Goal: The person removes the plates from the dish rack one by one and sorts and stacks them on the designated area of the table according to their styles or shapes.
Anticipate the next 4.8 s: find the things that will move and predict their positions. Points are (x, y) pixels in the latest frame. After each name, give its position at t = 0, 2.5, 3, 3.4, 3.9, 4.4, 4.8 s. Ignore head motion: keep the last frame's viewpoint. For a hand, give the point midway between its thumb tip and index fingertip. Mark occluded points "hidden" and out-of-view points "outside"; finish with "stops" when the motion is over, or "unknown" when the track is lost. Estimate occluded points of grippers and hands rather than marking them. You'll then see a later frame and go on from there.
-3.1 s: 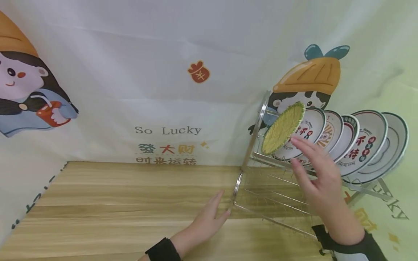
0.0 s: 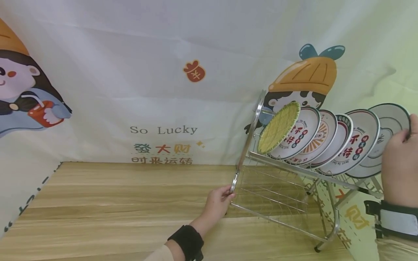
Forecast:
blue-rimmed white plate: hidden (356, 130) (335, 137) (313, 145) (279, 160) (265, 168) (258, 169)
left hand: (228, 187) (228, 187) (227, 184) (222, 161) (230, 155) (223, 162) (216, 162)

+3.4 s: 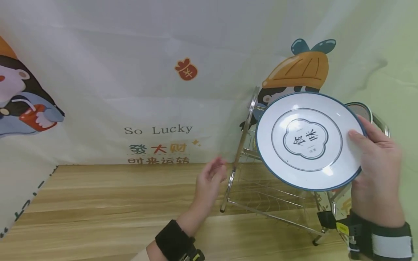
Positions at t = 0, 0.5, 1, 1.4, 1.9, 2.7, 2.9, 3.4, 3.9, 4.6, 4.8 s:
blue-rimmed white plate: (307, 140) (272, 156) (258, 164) (251, 165) (244, 165) (216, 158) (211, 158) (205, 159) (197, 160) (181, 183) (179, 190)
left hand: (218, 159) (225, 153) (217, 160) (210, 161) (203, 161) (178, 158) (174, 158) (169, 160) (163, 162) (158, 182) (158, 188)
right hand: (337, 121) (299, 129) (282, 135) (274, 136) (271, 137) (337, 126) (354, 121) (347, 120) stops

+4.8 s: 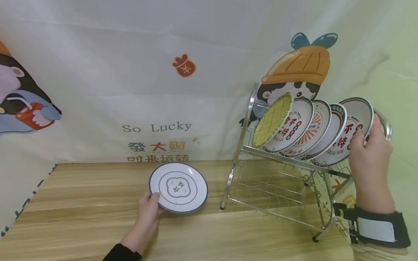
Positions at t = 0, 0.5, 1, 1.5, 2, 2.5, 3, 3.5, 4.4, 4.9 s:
left hand: (157, 186) (157, 189) (159, 189) (157, 188) (154, 191) (155, 196) (155, 196) (155, 195) (191, 173) (213, 177)

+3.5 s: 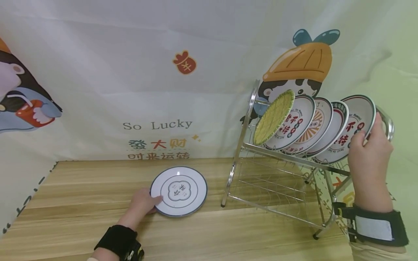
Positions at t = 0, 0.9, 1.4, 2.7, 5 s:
left hand: (156, 193) (192, 171) (214, 175) (226, 179) (226, 180)

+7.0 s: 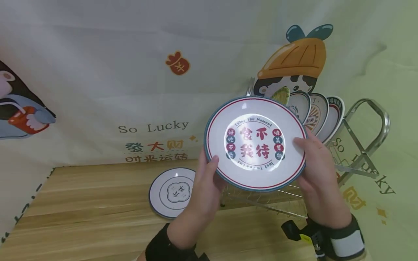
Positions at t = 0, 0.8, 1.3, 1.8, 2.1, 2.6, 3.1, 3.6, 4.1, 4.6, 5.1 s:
large teal-rimmed plate with red characters: (255, 144) (242, 147) (228, 144) (221, 145) (217, 146) (214, 148) (197, 152) (178, 168) (173, 186) (171, 193) (170, 194)
left hand: (210, 144) (201, 151) (188, 150) (182, 150) (179, 152) (177, 154) (164, 158) (152, 171) (152, 186) (151, 190) (148, 190)
right hand: (284, 129) (271, 129) (277, 123) (333, 109) (328, 111) (322, 110) (322, 111) stops

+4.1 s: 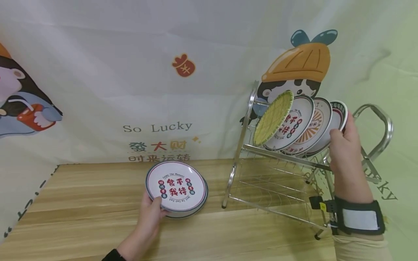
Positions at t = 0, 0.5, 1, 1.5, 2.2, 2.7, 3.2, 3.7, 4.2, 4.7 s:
left hand: (154, 185) (154, 190) (150, 189) (150, 191) (155, 190) (154, 189) (167, 174) (211, 175) (224, 177) (226, 180)

